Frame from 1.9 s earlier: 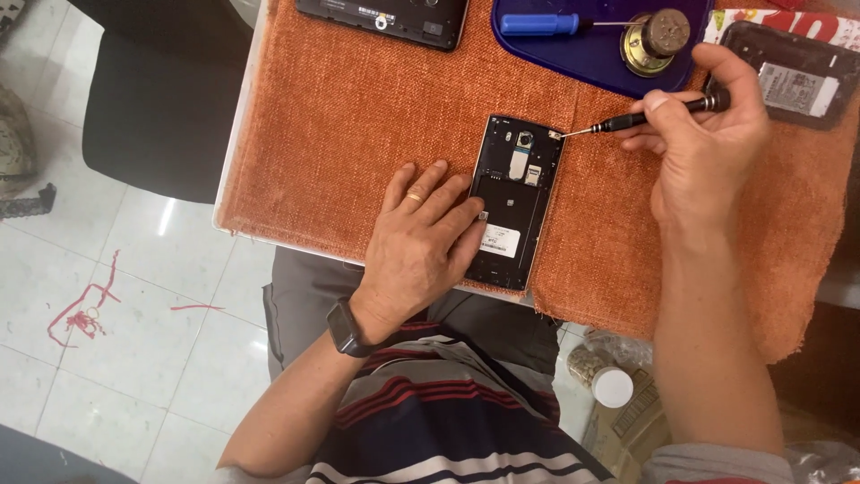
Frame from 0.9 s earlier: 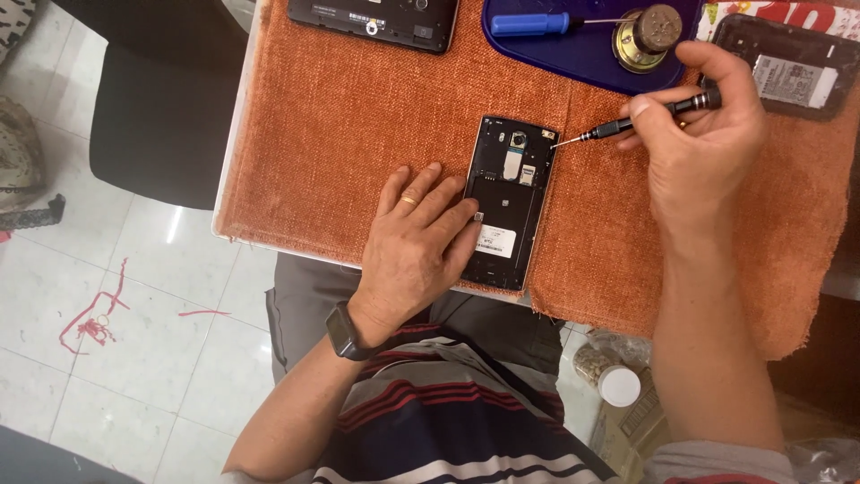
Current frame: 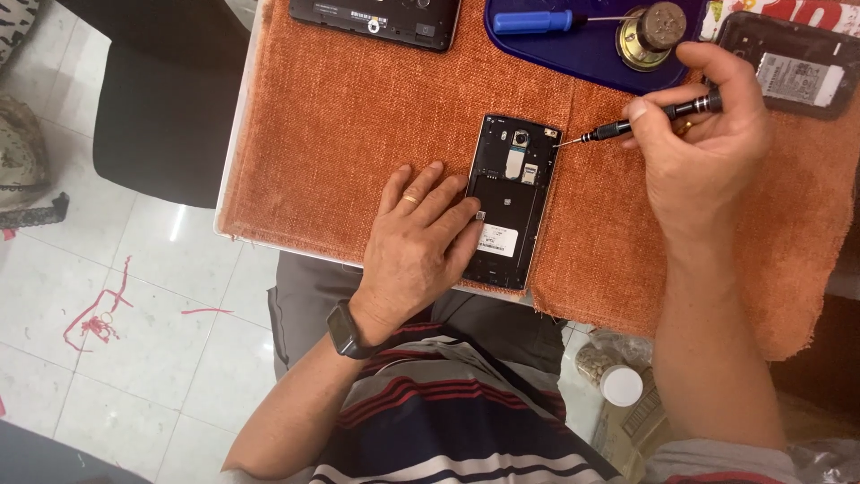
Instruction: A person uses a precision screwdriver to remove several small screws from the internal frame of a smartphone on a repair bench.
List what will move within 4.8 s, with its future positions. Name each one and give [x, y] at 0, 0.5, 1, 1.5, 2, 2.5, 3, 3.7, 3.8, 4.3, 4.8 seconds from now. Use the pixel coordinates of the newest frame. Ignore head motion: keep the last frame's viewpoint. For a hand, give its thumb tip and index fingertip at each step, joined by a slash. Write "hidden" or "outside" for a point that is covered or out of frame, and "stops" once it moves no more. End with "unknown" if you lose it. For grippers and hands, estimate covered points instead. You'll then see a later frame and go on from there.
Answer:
black precision screwdriver: [634, 124] [633, 125] [637, 126] [647, 120] [633, 120] [630, 121] [635, 118] [628, 122] [624, 125] [605, 132] [616, 129]
left hand: [481, 218]/[477, 205] [481, 218]/[477, 205] [490, 214]/[489, 184] [524, 181]/[532, 116] [548, 192]/[552, 133] [552, 197]/[556, 142] [553, 190]/[549, 129] [542, 178]/[544, 135] [542, 171]/[546, 138] [546, 169]/[544, 153] [537, 162]/[536, 152]
right hand: [640, 98]/[674, 53] [633, 98]/[670, 54] [635, 102]/[666, 61] [649, 103]/[699, 39] [637, 107]/[675, 45] [632, 111]/[666, 47] [637, 102]/[682, 44] [625, 98]/[659, 57] [624, 100]/[649, 63] [608, 107]/[621, 76] [618, 104]/[653, 61]

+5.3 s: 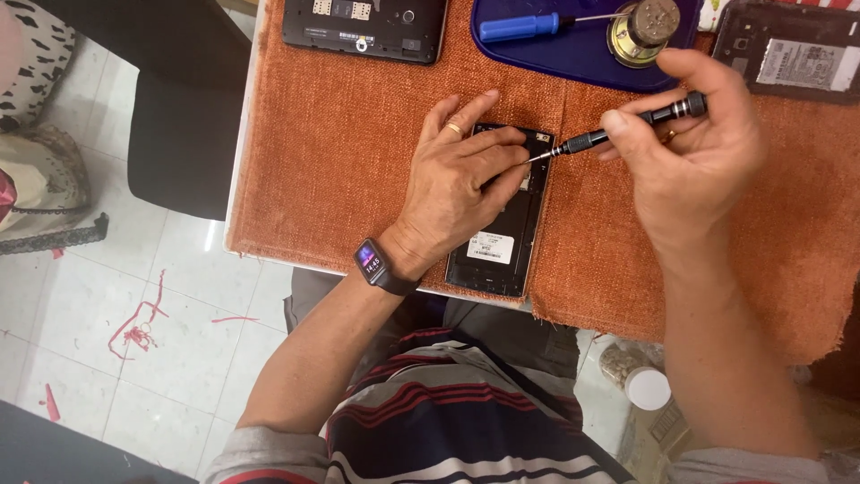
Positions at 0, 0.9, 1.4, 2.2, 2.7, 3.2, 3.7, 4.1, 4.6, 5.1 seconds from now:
black precision screwdriver: [614, 132] [579, 167] [585, 157] [593, 163] [593, 169] [636, 156] [649, 148] [611, 138] [603, 143] [593, 145]
left hand: [529, 163]/[527, 156] [513, 154]/[509, 155] [526, 158]/[512, 158] [531, 162]/[515, 161] [532, 162]/[516, 161] [538, 178]/[526, 166] [503, 147]/[504, 145] [437, 150]/[442, 141] [432, 194]/[432, 187] [431, 192]/[432, 188]
right hand: [609, 103]/[653, 62] [542, 158]/[572, 122] [566, 144]/[603, 108] [570, 149]/[610, 113] [571, 157]/[598, 132] [627, 138]/[704, 85] [640, 125]/[720, 63] [603, 118]/[651, 54] [600, 119]/[631, 63] [581, 128]/[607, 71]

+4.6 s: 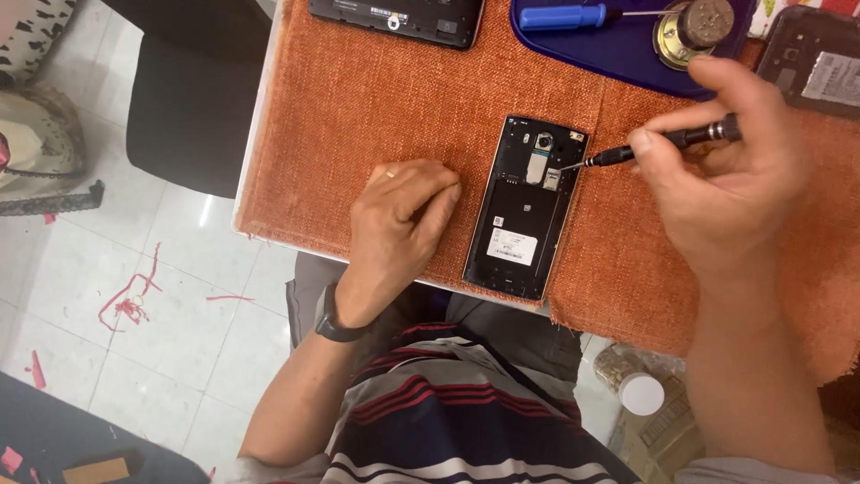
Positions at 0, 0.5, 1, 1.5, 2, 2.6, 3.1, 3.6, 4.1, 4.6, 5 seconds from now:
black precision screwdriver: [646, 149] [635, 150] [662, 137] [678, 119] [648, 130] [642, 131] [640, 133] [636, 138] [606, 127] [598, 129] [598, 131]
left hand: [460, 189]/[460, 182] [460, 187]/[460, 183] [466, 194]/[467, 192] [489, 211]/[479, 182] [491, 212]/[479, 185] [490, 213]/[481, 188] [492, 214]/[480, 189] [492, 212]/[480, 189] [494, 223]/[484, 193] [499, 238]/[488, 208] [499, 238]/[488, 208]
right hand: [645, 123]/[689, 66] [622, 132]/[661, 73] [656, 119]/[732, 41] [672, 109]/[761, 17] [640, 126]/[701, 31] [638, 126]/[698, 32] [635, 132]/[691, 36] [635, 130]/[664, 64] [570, 124]/[571, 80] [579, 126]/[555, 74] [562, 117]/[559, 77]

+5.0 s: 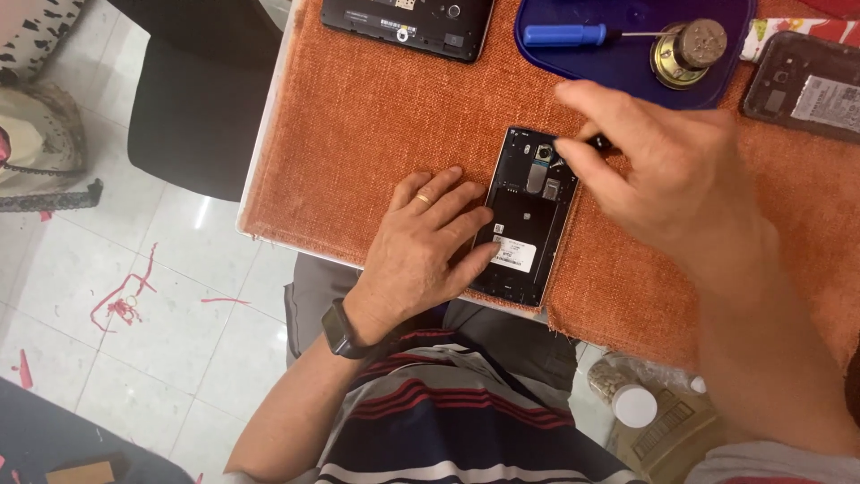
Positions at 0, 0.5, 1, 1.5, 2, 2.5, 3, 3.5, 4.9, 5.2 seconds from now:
right hand: [564, 129]/[563, 90] [570, 136]/[552, 103] [583, 148]/[541, 110] [582, 148]/[544, 111] [578, 139]/[559, 106] [578, 145]/[552, 95] [588, 141]/[549, 103] [581, 140]/[554, 98] [573, 139]/[564, 88] [570, 138]/[559, 92]

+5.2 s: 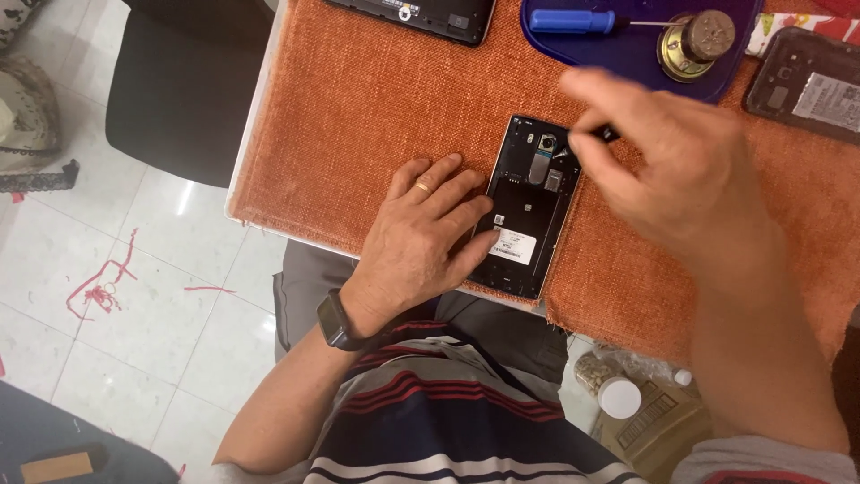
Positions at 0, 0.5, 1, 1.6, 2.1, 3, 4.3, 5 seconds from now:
black precision screwdriver: [605, 134] [605, 133] [605, 143] [599, 141] [595, 139] outside [859, 30] [676, 136]
right hand: [577, 126]/[569, 77] [577, 123]/[571, 76] [581, 106]/[577, 76] [564, 120]/[563, 82] [566, 117]/[564, 73] outside outside [654, 115]/[690, 63]

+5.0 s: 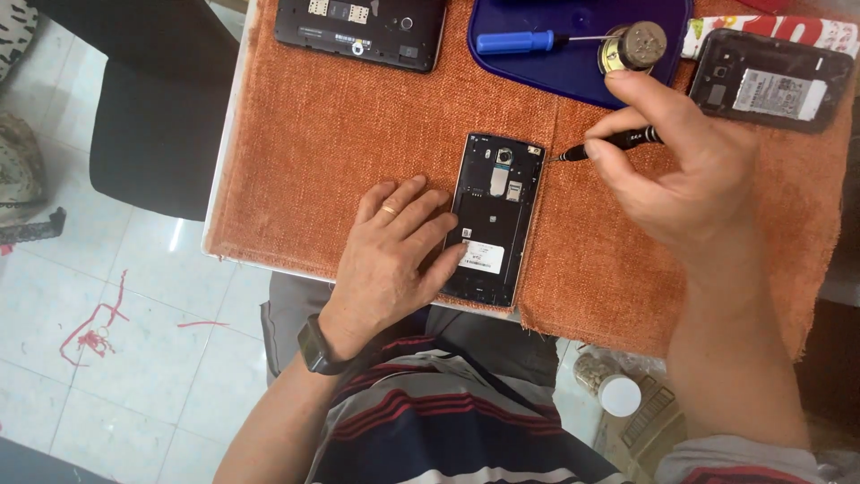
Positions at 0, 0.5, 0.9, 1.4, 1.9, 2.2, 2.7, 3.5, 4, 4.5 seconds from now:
black precision screwdriver: [615, 142] [607, 144] [603, 145] [604, 142] [589, 138] [574, 128] [576, 134] [571, 140] [580, 131] [579, 133]
right hand: [596, 124]/[616, 77] [585, 130]/[602, 78] [582, 128]/[600, 80] [586, 127]/[601, 76] [550, 127]/[566, 79] [532, 126]/[538, 79] [548, 123]/[537, 79] [553, 139]/[525, 104] [558, 125]/[540, 85] [568, 136]/[541, 86]

